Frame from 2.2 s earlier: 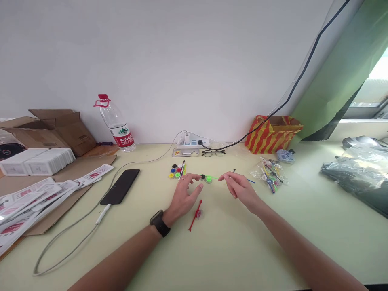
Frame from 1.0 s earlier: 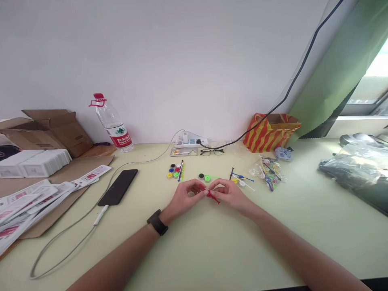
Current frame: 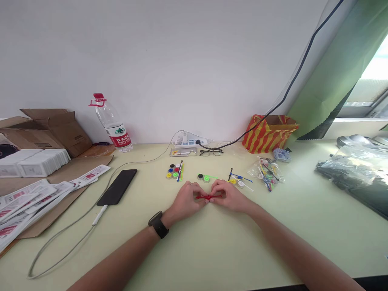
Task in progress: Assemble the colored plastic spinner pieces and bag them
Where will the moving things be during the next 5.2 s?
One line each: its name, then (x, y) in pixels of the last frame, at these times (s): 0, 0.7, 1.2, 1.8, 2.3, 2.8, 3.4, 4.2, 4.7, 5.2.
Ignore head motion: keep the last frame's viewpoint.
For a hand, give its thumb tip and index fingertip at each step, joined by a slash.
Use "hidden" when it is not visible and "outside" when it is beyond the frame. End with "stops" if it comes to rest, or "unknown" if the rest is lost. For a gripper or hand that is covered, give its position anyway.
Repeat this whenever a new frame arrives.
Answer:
red plastic spinner: (209, 196) (208, 197) (208, 197) (208, 197) (208, 197) (208, 197) (208, 197) (212, 184) (221, 181) (233, 178)
green spinner disc: (207, 179) (207, 179) (207, 179) (207, 179) (207, 179) (207, 179) (207, 179) (207, 179) (207, 179) (205, 187)
green spinner stick: hidden hidden (219, 174) (214, 174) (215, 176) (217, 174) (210, 176) (198, 177) stops
left hand: (210, 201)/(210, 199) (197, 186)/(199, 183) (194, 179)/(195, 181) (193, 179)/(193, 181) (193, 179)/(194, 181) (193, 178)/(194, 179) (199, 180)/(200, 181) (194, 176)/(195, 178) stops
right hand: (209, 201)/(211, 201) (216, 182)/(214, 182) (233, 166)/(233, 172) (223, 183)/(216, 183) (221, 185)/(220, 188) (226, 173)/(224, 173) (218, 182)/(215, 180) (218, 197)/(213, 202) (231, 184)/(222, 182) (212, 199)/(204, 193)

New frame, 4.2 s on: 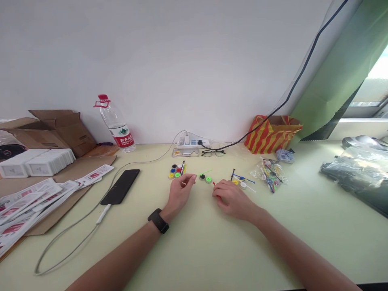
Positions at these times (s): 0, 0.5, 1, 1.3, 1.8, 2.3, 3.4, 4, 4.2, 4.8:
red plastic spinner: (215, 185) (223, 183) (235, 179) stops
green spinner disc: (209, 179) (209, 179) (208, 188) (208, 198) stops
green spinner stick: (201, 178) (201, 177) (199, 178) (202, 180) (208, 193) (208, 193) (207, 197) stops
black spinner stick: (232, 175) (232, 175) (232, 175) (232, 175) (232, 175) (232, 175) (232, 175) (228, 175) (227, 175) (224, 175)
left hand: (196, 177)/(197, 179) (197, 177)/(197, 177) (196, 177)/(195, 177) (200, 182)/(198, 183) (205, 195)/(198, 197) (208, 193)/(204, 195) (192, 175)/(193, 180) stops
right hand: (220, 199)/(215, 203) (233, 185)/(225, 183) (214, 201)/(206, 194) (216, 195)/(212, 194) (210, 193)/(211, 194) (210, 195)/(211, 194) (233, 169)/(228, 176) (232, 183)/(229, 186) (232, 184)/(233, 188) (225, 184)/(221, 179)

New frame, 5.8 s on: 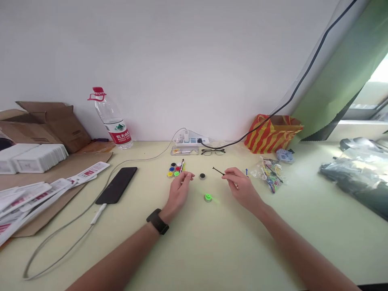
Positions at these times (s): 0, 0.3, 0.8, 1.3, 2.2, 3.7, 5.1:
black spinner disc: (202, 175) (202, 175) (202, 175) (202, 175) (202, 175) (209, 196) (211, 201)
black spinner stick: (221, 172) (221, 172) (218, 176) (208, 180) (224, 174) (208, 194) (211, 197)
left hand: (191, 174)/(195, 179) (190, 175)/(195, 180) (191, 175)/(195, 180) (192, 175)/(196, 179) (194, 176)/(198, 177) (207, 194)/(206, 199) (209, 199)/(210, 190)
right hand: (231, 181)/(222, 181) (231, 182)/(223, 181) (229, 184)/(220, 185) (217, 196)/(207, 189) (231, 184)/(225, 186) (215, 194)/(213, 188) (214, 199)/(211, 195)

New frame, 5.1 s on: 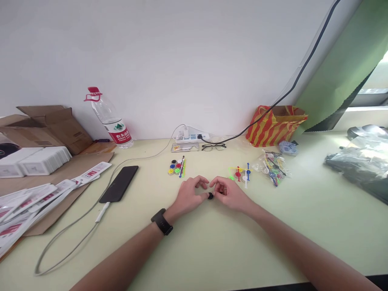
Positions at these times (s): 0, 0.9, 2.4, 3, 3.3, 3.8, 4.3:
red plastic spinner: (238, 174) (238, 174) (224, 173) (223, 173) (217, 176) (214, 181) (213, 191)
green spinner disc: (233, 178) (233, 178) hidden hidden hidden (224, 184) (220, 195)
green spinner stick: (232, 177) (232, 177) hidden hidden hidden hidden (221, 194)
blue plastic spinner: (248, 172) hidden (216, 171) (214, 171) (210, 172) (207, 179) (205, 192)
yellow plastic spinner: (241, 170) (241, 170) (211, 173) (209, 173) (205, 173) (202, 175) (206, 183)
white plastic spinner: (246, 178) (246, 178) hidden hidden hidden hidden (215, 188)
left hand: (209, 194)/(209, 185) (194, 175)/(196, 176) (193, 175)/(195, 175) (194, 175)/(196, 176) (195, 176)/(195, 172) (204, 183)/(201, 168) (214, 194)/(214, 182)
right hand: (213, 194)/(210, 190) (244, 161)/(245, 162) (225, 176)/(221, 173) (224, 178)/(219, 172) (220, 179)/(214, 174) (217, 184)/(210, 181) (217, 184)/(213, 184)

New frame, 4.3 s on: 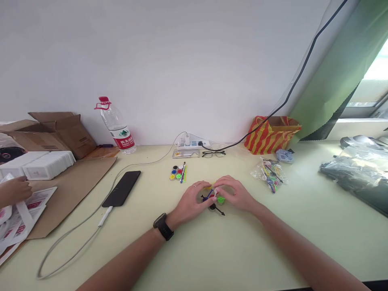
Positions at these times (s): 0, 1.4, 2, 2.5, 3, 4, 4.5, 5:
green spinner stick: (221, 199) (229, 202) stops
blue plastic spinner: (207, 196) (205, 205) stops
yellow plastic spinner: (207, 188) (211, 199) stops
clear plastic bag: hidden (237, 157) (236, 154) (233, 148) (216, 147) (219, 167) (218, 162) (213, 159)
right hand: (218, 189)/(214, 189) (237, 159)/(242, 161) unknown

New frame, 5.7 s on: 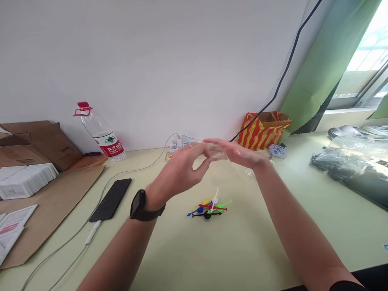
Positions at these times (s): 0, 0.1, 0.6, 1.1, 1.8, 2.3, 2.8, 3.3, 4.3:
clear plastic bag: (221, 155) (222, 156) (217, 169) (206, 155) (206, 148) (204, 147) (203, 147) (206, 149) (204, 156)
left hand: (209, 160)/(212, 160) (208, 158)/(209, 159) (218, 186)/(222, 181) (198, 159)/(199, 162) (184, 141)/(193, 145) (176, 136)/(190, 138) (177, 138)/(190, 139) (184, 146)/(196, 146) (185, 146)/(191, 151)
right hand: (234, 151)/(204, 142) (237, 162)/(201, 149) (227, 186)/(199, 171) (224, 166)/(212, 158) (219, 164)/(217, 164) (217, 163)/(217, 164) (219, 158)/(219, 160) (218, 146)/(220, 148) (216, 153)/(218, 155)

